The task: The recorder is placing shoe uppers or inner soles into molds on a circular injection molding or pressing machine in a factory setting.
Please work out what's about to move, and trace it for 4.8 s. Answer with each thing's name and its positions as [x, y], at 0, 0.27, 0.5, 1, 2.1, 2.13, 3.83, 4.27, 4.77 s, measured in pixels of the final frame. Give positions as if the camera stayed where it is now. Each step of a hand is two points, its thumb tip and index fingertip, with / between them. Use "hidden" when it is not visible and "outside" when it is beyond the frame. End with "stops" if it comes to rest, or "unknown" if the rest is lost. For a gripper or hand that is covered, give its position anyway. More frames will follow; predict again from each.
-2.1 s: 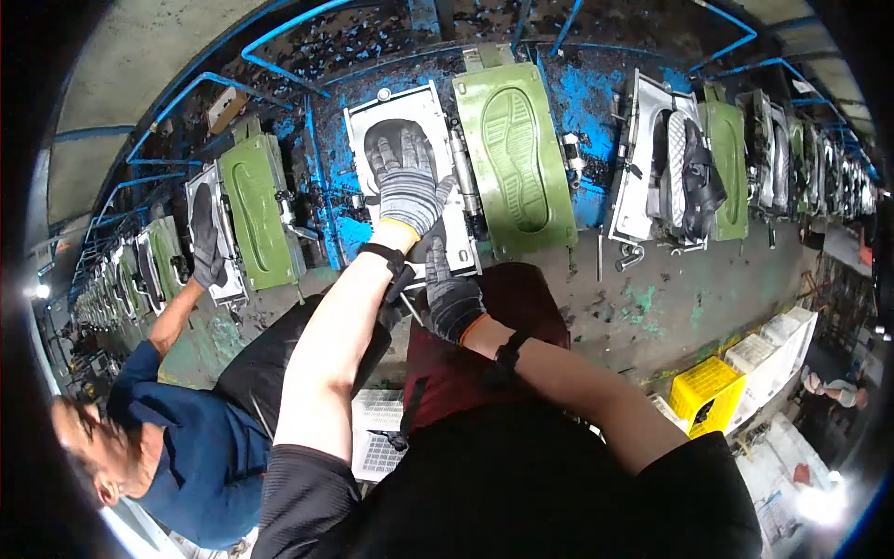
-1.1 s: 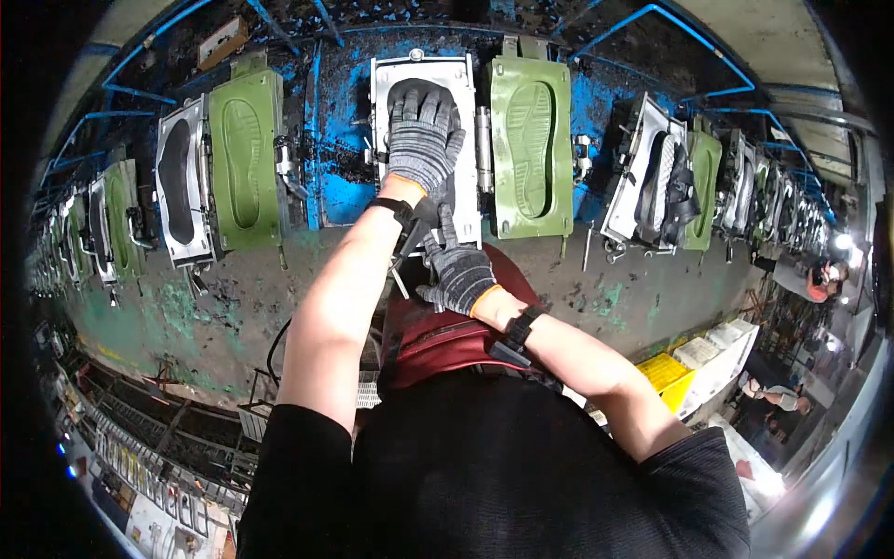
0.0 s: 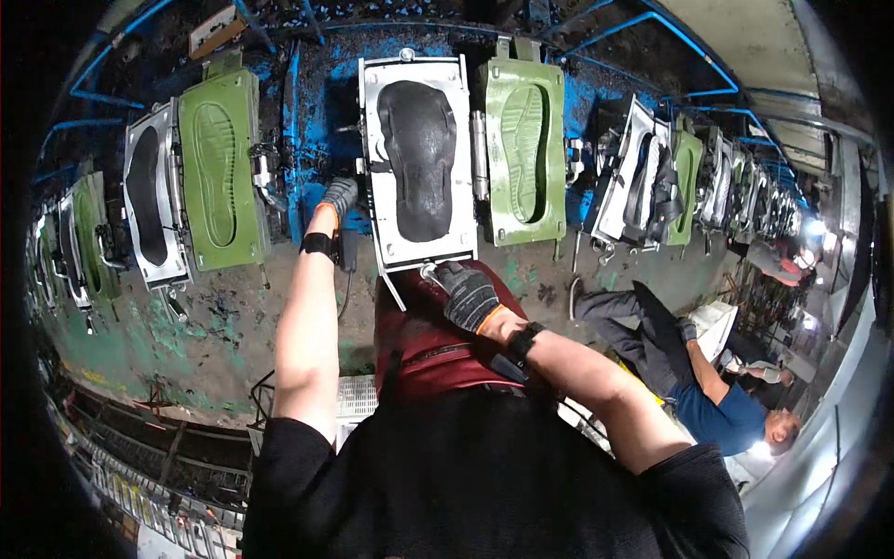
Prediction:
black shoe upper with insole: [662, 193] [662, 193] [662, 193] [657, 185] [655, 135] [639, 148] [656, 179] stops
white hinged mold frame: [622, 170] [622, 170] [622, 170] [622, 170] [622, 170] [622, 170] [603, 154] [631, 176] [654, 180]
silver quilted shoe last: [647, 182] [647, 182] [647, 182] [647, 182] [623, 218] [629, 222] hidden hidden hidden
left hand: [352, 164]/[356, 165] [411, 210]/[384, 212] [441, 232]/[407, 222] [646, 235]/[644, 226] [615, 215]/[607, 189] [617, 221]/[611, 196] [594, 246]/[579, 213] [627, 231]/[608, 208] [662, 180]/[664, 151]
right hand: [444, 294]/[431, 273] [451, 288]/[430, 271] [512, 290]/[510, 278] [657, 246]/[657, 245] [643, 191]/[635, 188] [632, 199]/[623, 196] [644, 190]/[638, 180] [639, 235]/[654, 197] unknown

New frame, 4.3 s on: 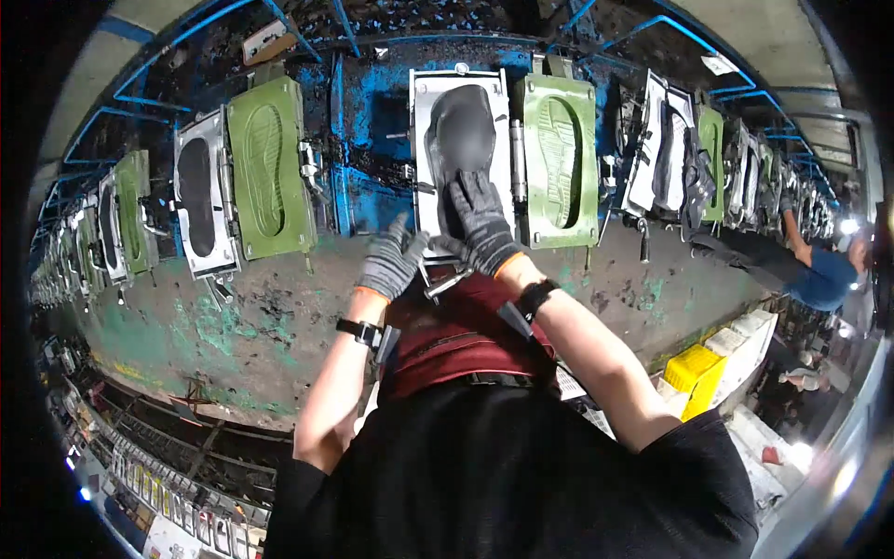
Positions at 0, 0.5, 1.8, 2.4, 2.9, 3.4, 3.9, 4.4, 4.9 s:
black shoe upper with insole: [462, 154] [467, 154] [469, 155] [473, 157] [481, 159] stops
black shoe upper with insole: [697, 179] [697, 179] [697, 179] [697, 179] [697, 179] [697, 179] [697, 179] [714, 148] [648, 166]
silver quilted shoe last: [675, 165] [675, 165] [675, 165] [675, 165] [675, 165] [675, 165] [675, 165] [649, 167] hidden
left hand: [430, 234]/[408, 207] [497, 156]/[484, 114] [495, 160]/[487, 116] [511, 175]/[494, 118] [380, 158]/[370, 162] [487, 237]/[465, 228] [686, 227]/[687, 224] [646, 130]/[639, 126] [648, 157]/[624, 157]

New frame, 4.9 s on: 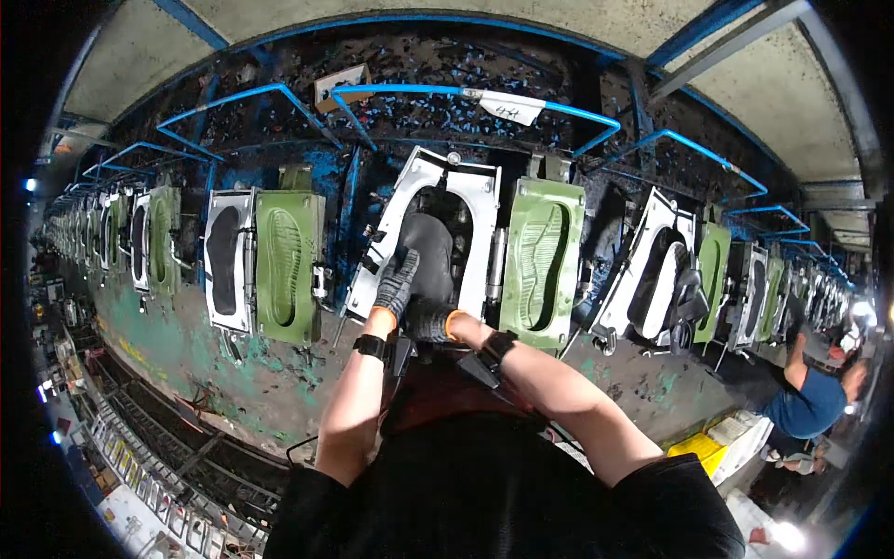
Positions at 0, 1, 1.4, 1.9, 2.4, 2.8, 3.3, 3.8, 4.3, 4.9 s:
black shoe upper with insole: [426, 266] [428, 253] [427, 265] [432, 256] [438, 261] [443, 251] [446, 254] [469, 265] stops
white hinged mold frame: [387, 231] [387, 231] [363, 246] [400, 250] [390, 253] stops
left hand: [394, 259]/[392, 258] [419, 281]/[406, 265] [375, 349]/[332, 295] [415, 331]/[417, 299] [431, 254]/[433, 235] [456, 235]/[451, 201] [479, 272]/[458, 219] [348, 210]/[342, 195] [478, 292]/[468, 269] [670, 331]/[673, 324]
right hand: [406, 319]/[404, 308] [424, 272]/[422, 260] [414, 260]/[401, 246] [434, 334]/[433, 297] [413, 363]/[428, 326] [415, 377]/[428, 325] [424, 381]/[431, 339] [429, 374]/[415, 354] [490, 385]/[487, 371] [655, 328]/[664, 317]

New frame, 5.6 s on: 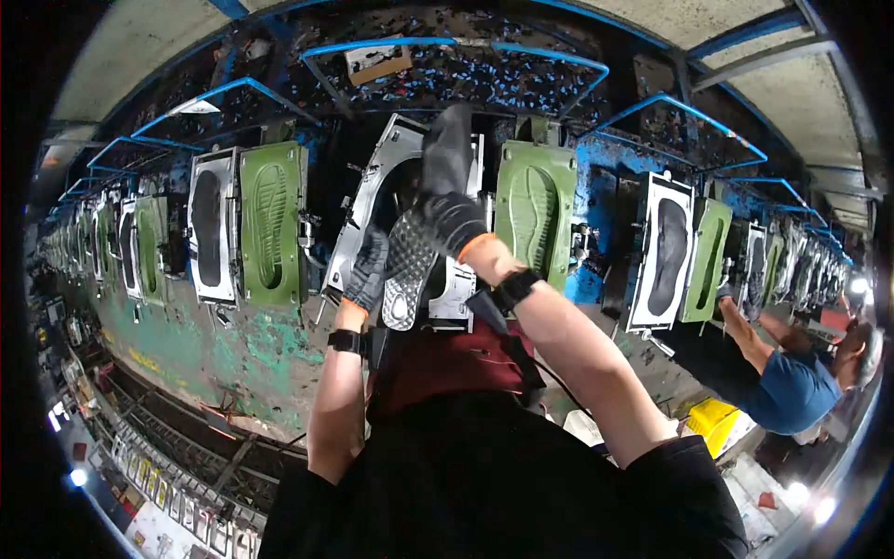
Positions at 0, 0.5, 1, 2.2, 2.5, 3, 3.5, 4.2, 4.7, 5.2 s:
black shoe upper with insole: [447, 161] [456, 223] [445, 240] [464, 222] [478, 224] [480, 218] [470, 218] [475, 222] [484, 223] [484, 223]
white hinged mold frame: [363, 210] [363, 210] [363, 210] [399, 188] [443, 211] stops
left hand: [408, 231]/[406, 214] [453, 190]/[429, 182] [437, 211]/[430, 196] [389, 295]/[367, 234] [426, 322]/[418, 274] [482, 212]/[488, 189] [494, 195]/[503, 165] [511, 237]/[511, 175] [408, 169]/[410, 162] [491, 267]/[479, 253]
right hand: [456, 229]/[463, 230] [461, 221]/[472, 226] [454, 246]/[465, 253] [448, 225]/[440, 212] [457, 253]/[455, 215] [419, 323]/[456, 275] [427, 341]/[449, 285] [425, 350]/[446, 314] [441, 348]/[452, 327] [479, 343]/[479, 322]

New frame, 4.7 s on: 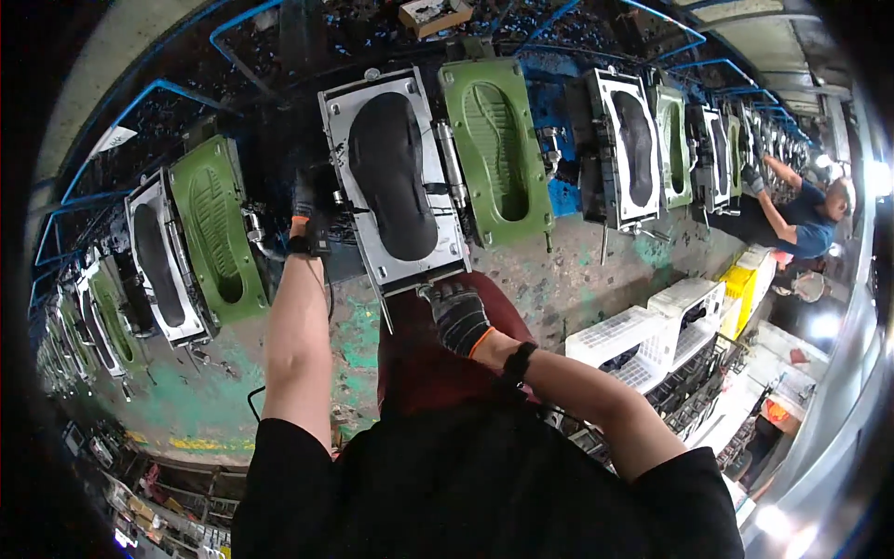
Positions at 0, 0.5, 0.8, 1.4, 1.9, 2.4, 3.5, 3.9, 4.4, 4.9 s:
black shoe upper with insole: hidden hidden hidden hidden hidden hidden [785, 168] [786, 149] [775, 169] [776, 156]
left hand: [309, 163]/[309, 156] [434, 212]/[415, 205] [371, 233]/[346, 216] [680, 292]/[674, 287] [726, 298]/[722, 298] [747, 239]/[744, 239] [785, 173]/[784, 165] [774, 163]/[773, 152] [775, 163]/[769, 162] [775, 147]/[770, 144]
right hand: [426, 319]/[426, 293] [460, 295]/[450, 275] [561, 315]/[565, 301] [642, 345]/[644, 345] [704, 341]/[702, 342] [725, 317]/[723, 315] [784, 177]/[783, 178] [787, 157]/[784, 159] [778, 166]/[774, 165] [778, 159]/[777, 159]

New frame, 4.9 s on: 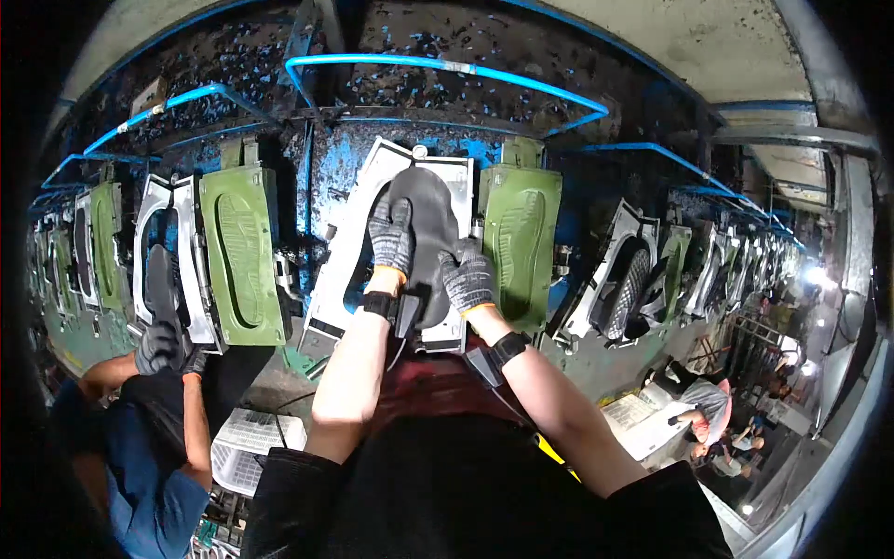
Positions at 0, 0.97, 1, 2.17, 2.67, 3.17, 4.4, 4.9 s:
black shoe upper with insole: [425, 240] [416, 255] [415, 255] [429, 256] stops
black shoe upper with insole: [657, 296] [657, 296] [657, 296] [657, 296] [657, 296] [657, 296] [641, 267] [609, 302]
white hinged mold frame: [345, 240] [359, 246] [365, 248] [388, 257] stops
left hand: [405, 203]/[397, 197] [363, 365]/[328, 307] [370, 366]/[338, 308] [468, 258]/[448, 207] [360, 244]/[364, 244] [582, 334]/[587, 322] [580, 335]/[577, 318] [603, 279]/[587, 272]
right hand: [442, 253]/[450, 251] [406, 256]/[396, 244] [408, 254]/[398, 241] [410, 375]/[410, 355] [432, 383]/[426, 357] [548, 363]/[549, 362] [570, 345]/[565, 336] [615, 292]/[613, 290]

